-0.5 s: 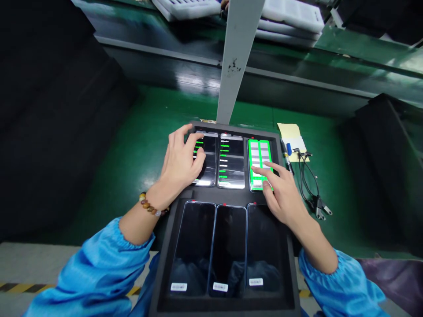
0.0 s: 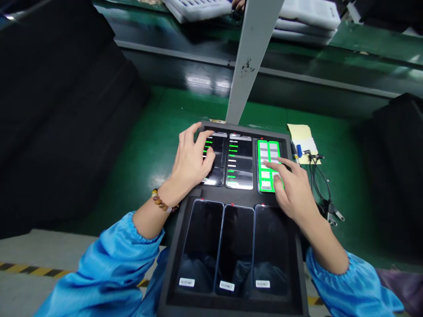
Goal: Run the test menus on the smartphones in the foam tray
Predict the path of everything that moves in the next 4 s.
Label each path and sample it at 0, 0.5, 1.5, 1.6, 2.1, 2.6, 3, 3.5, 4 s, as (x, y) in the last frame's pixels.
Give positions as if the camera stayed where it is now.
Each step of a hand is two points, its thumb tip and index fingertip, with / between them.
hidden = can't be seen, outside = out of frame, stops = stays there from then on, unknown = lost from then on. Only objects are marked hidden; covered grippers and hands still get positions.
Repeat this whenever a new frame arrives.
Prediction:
left hand: (209, 148)/(213, 133) (209, 149)/(212, 135) (205, 145)/(208, 132) (204, 144)/(208, 134) (208, 150)/(216, 141) (207, 152)/(217, 151) (206, 152)/(219, 148) (212, 154)/(224, 144) (224, 159)/(234, 153)
right hand: (277, 177)/(264, 164) (282, 171)/(269, 160) (290, 159)/(282, 148) (291, 159)/(282, 148) (288, 162)/(279, 150) (285, 166)/(272, 158) stops

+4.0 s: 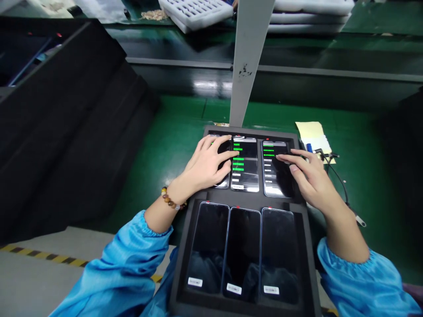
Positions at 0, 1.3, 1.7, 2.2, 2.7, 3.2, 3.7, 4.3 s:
smartphone with test menu: (245, 165) (245, 165) (245, 165) (245, 165) (245, 165) (246, 164) (251, 161) (250, 156)
smartphone with test menu: (277, 168) (277, 168) (277, 168) (277, 168) (277, 168) (277, 166) (284, 164) (282, 157)
left hand: (228, 162)/(238, 156) (204, 168)/(216, 170) (201, 162)/(213, 163) (207, 164)/(217, 157) (235, 194)/(239, 153) (232, 189)/(245, 164) (240, 184)/(250, 146) (243, 175)/(258, 127)
right hand: (292, 168)/(279, 158) (286, 171)/(270, 160) (292, 170)/(278, 164) (280, 178)/(277, 154) (255, 194)/(256, 158) (258, 190)/(256, 165) (269, 183)/(272, 147) (272, 175)/(274, 131)

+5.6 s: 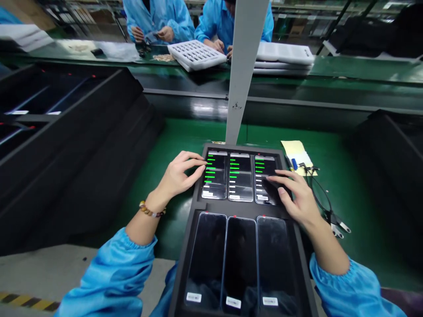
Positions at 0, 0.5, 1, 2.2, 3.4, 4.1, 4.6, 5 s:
left hand: (203, 167)/(206, 164) (201, 175)/(209, 172) (202, 188)/(213, 188) (228, 165)/(229, 147) (209, 150)/(205, 140) (208, 150)/(203, 141) (202, 163)/(213, 157) (201, 170)/(213, 168)
right hand: (280, 188)/(271, 179) (269, 192)/(257, 180) (275, 179)/(272, 166) (256, 172)/(275, 163) (231, 168)/(249, 158) (230, 167)/(254, 155) (281, 180)/(277, 170) (275, 178)/(267, 167)

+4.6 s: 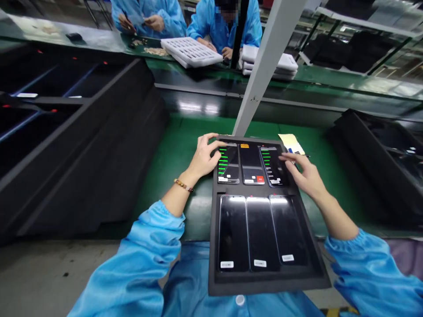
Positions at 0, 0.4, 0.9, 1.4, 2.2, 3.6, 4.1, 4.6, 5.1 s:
left hand: (216, 152)/(226, 147) (215, 158)/(226, 157) (218, 157)/(227, 152) (222, 158)/(229, 153) (237, 155)/(243, 150) (238, 158)/(243, 156) (243, 161)/(248, 158) (244, 161)/(247, 156) (224, 146)/(228, 149)
right hand: (287, 161)/(282, 155) (280, 162)/(271, 154) (282, 162)/(274, 151) (284, 161)/(273, 154) (287, 162)/(276, 156) stops

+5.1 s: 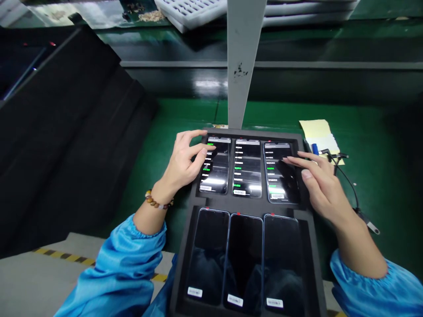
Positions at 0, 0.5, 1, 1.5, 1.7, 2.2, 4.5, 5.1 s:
blue-edged smartphone with white label: (208, 255) (208, 255) (208, 255) (208, 255) (208, 255) (208, 255) (210, 260) (207, 300)
blue-edged smartphone with white label: (283, 263) (283, 263) (283, 263) (283, 263) (283, 263) (283, 263) (284, 289) (300, 309)
left hand: (205, 149)/(214, 149) (210, 166)/(214, 169) (202, 158)/(212, 157) (221, 170)/(229, 161) (234, 193)/(243, 184) (225, 233)/(232, 212) (252, 220)/(231, 228) (239, 245)/(238, 227)
right hand: (303, 174)/(287, 160) (300, 180)/(284, 180) (304, 177)/(289, 166) (298, 176)/(284, 161) (299, 177)/(285, 162) (292, 234)/(290, 211) (245, 215)/(251, 218) (282, 268)/(280, 248)

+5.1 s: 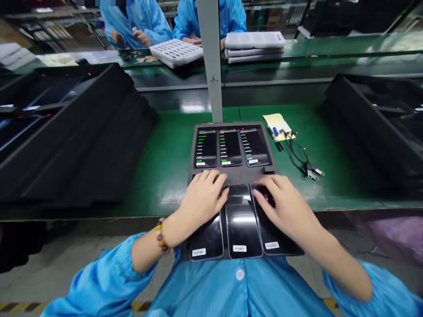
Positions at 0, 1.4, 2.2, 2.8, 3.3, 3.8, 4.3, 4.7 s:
blue-edged smartphone with white label: (208, 225) (206, 213) (194, 225) (194, 225) (198, 227) (199, 227) stops
blue-edged smartphone with white label: (241, 221) (235, 227) (237, 228) (234, 226) (232, 220) (230, 220) (235, 220) (235, 220)
blue-edged smartphone with white label: (272, 218) (270, 217) (271, 219) (264, 220) stops
left hand: (227, 191)/(227, 182) (239, 227)/(250, 216) (237, 241)/(248, 215) (241, 242)/(245, 209) (214, 223)/(218, 211) (212, 219)/(217, 213) (212, 222)/(219, 214) (208, 219)/(216, 213)
right hand: (256, 194)/(256, 187) (257, 228)/(272, 209) (259, 227)/(273, 211) (258, 226)/(275, 213) (223, 224)/(234, 201) (226, 218)/(237, 191) (276, 222)/(282, 202) (292, 238)/(289, 215)

